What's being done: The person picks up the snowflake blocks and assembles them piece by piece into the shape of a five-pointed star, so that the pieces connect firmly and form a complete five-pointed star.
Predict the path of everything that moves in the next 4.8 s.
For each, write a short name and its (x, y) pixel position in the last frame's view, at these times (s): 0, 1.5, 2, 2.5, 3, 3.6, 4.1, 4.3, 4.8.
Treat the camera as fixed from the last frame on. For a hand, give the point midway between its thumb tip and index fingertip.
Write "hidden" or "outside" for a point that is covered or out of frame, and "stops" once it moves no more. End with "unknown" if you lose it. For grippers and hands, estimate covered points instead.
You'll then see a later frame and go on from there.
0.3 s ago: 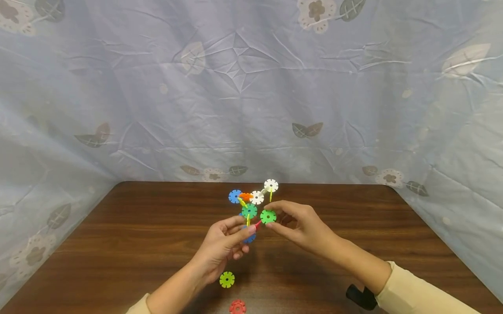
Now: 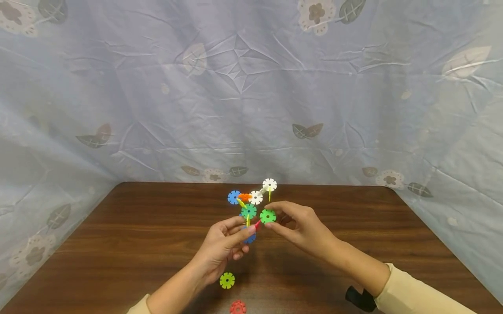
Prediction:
multicolored snowflake block star assembly: (250, 207) (246, 198) (227, 194) (215, 196) (215, 199) (217, 198) (227, 199) (231, 201) (234, 203)
green snowflake disc: (268, 216) (260, 207) (241, 200) (230, 201) (231, 204) (232, 204) (237, 209) (242, 210) (244, 214)
orange and yellow snowflake cluster: (243, 229) (243, 229) (243, 229) (243, 229) (243, 231) (243, 223) (257, 215) (258, 215) (261, 218)
left hand: (254, 224) (250, 214) (235, 204) (225, 206) (225, 210) (226, 209) (232, 211) (238, 212) (242, 213)
right hand: (266, 219) (258, 211) (253, 211) (244, 243) (240, 231) (239, 220) (256, 213) stops

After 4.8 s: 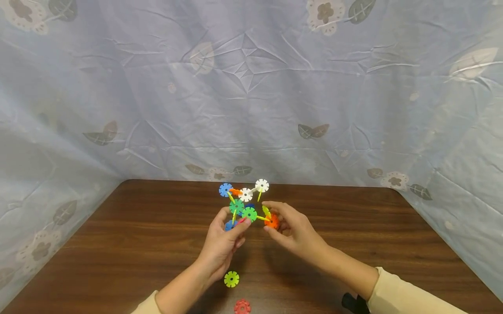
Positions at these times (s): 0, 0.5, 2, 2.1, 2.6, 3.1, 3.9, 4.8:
multicolored snowflake block star assembly: (239, 203) (238, 205) (238, 205) (238, 205) (238, 200) (234, 199) (236, 199) (222, 197)
green snowflake disc: (249, 215) (249, 215) (246, 216) (246, 216) (245, 211) (239, 211) (238, 210) (221, 209)
orange and yellow snowflake cluster: (269, 218) (269, 219) (265, 220) (265, 220) (264, 216) (257, 219) (253, 223) (238, 223)
left hand: (247, 213) (246, 215) (243, 214) (243, 214) (241, 209) (236, 206) (240, 207) (230, 207)
right hand: (263, 216) (262, 217) (259, 216) (258, 216) (257, 211) (254, 217) (250, 221) (249, 249)

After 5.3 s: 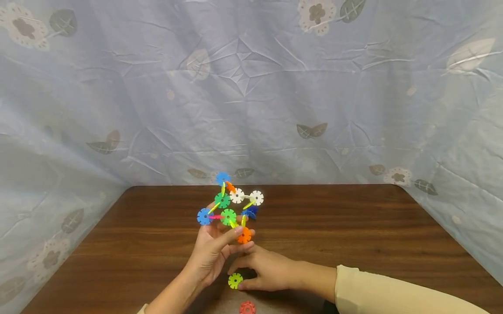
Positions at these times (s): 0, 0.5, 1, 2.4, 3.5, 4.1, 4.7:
multicolored snowflake block star assembly: (229, 206) (236, 207) (238, 209) (257, 219) (260, 221) (257, 215) (259, 212)
green snowflake disc: (229, 217) (234, 218) (235, 219) (255, 229) (258, 233) (255, 226) (255, 222)
yellow snowflake disc: (235, 281) (243, 280) (276, 237) (274, 230) (276, 234) (275, 227) (275, 225)
orange and yellow snowflake cluster: (244, 232) (248, 235) (248, 236) (263, 251) (266, 255) (264, 247) (263, 244)
left hand: (239, 219) (242, 217) (244, 220) (264, 226) (266, 229) (262, 224) (258, 224)
right hand: (234, 280) (238, 279) (271, 238) (270, 233) (272, 241) (270, 231) (272, 228)

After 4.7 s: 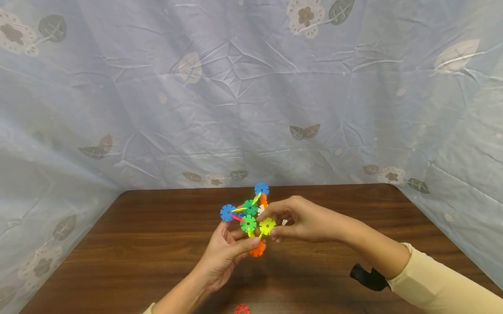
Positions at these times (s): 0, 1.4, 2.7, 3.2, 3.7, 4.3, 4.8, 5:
multicolored snowflake block star assembly: (252, 215) (250, 212) (217, 199) (204, 200) (206, 203) (210, 206) (214, 206) (217, 206)
green snowflake disc: (248, 224) (242, 220) (208, 206) (196, 207) (197, 211) (200, 213) (206, 214) (208, 213)
yellow snowflake disc: (267, 227) (258, 222) (224, 206) (211, 207) (212, 212) (217, 216) (221, 215) (225, 215)
orange and yellow snowflake cluster: (257, 246) (252, 242) (217, 226) (203, 226) (204, 231) (207, 234) (213, 234) (216, 234)
left hand: (252, 227) (252, 227) (222, 206) (209, 207) (210, 211) (214, 215) (219, 215) (223, 215)
right hand: (265, 231) (274, 218) (249, 201) (244, 224) (245, 213) (242, 211) (246, 218) (247, 221)

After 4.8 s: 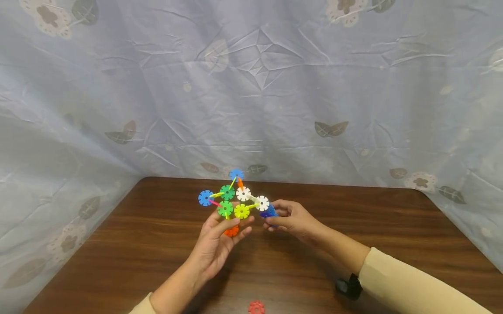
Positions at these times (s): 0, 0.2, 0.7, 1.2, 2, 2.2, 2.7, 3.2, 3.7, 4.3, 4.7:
multicolored snowflake block star assembly: (234, 201) (238, 201) (240, 199) (244, 200) (245, 201) (245, 201) (244, 203) (245, 201) (243, 199) stops
green snowflake disc: (226, 208) (228, 208) (231, 207) (235, 208) (237, 211) (236, 210) (235, 212) (235, 209) (234, 207) stops
yellow snowflake disc: (241, 211) (245, 211) (247, 208) (252, 210) (255, 212) (254, 212) (253, 214) (252, 210) (249, 209) stops
orange and yellow snowflake cluster: (232, 229) (235, 229) (237, 227) (243, 229) (245, 231) (245, 231) (245, 233) (245, 230) (240, 230) (234, 225) (234, 227)
blue snowflake cluster: (269, 212) (271, 217) (274, 223) (275, 219) (273, 218) (273, 218) (271, 221) (271, 215) (268, 219) (265, 223) (265, 224)
left hand: (239, 211) (243, 211) (244, 207) (249, 208) (251, 208) (251, 206) stops
right hand: (264, 215) (267, 219) (269, 218) (269, 216) (268, 215) (267, 214) (266, 216) (265, 212) (271, 203) stops

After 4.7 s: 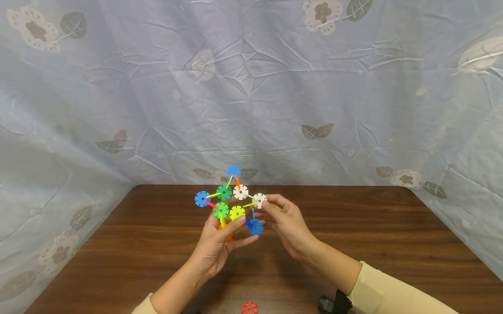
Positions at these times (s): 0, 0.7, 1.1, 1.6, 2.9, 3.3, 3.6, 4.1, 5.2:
yellow snowflake disc: (237, 213) (236, 215) (235, 215) (231, 213) (238, 219) (239, 220) (241, 222) (242, 222) (244, 220)
red snowflake disc: (249, 308) (249, 308) (249, 308) (249, 308) (265, 210) (260, 212) (261, 215) (260, 216) (262, 213)
blue snowflake cluster: (255, 225) (252, 228) (252, 229) (248, 226) (254, 234) (255, 234) (256, 236) stops
left hand: (240, 206) (239, 209) (239, 208) (234, 205) (242, 212) (243, 212) (245, 214) (247, 215) (250, 217)
right hand: (260, 203) (258, 206) (261, 206) (250, 291) (263, 212) (259, 214) stops

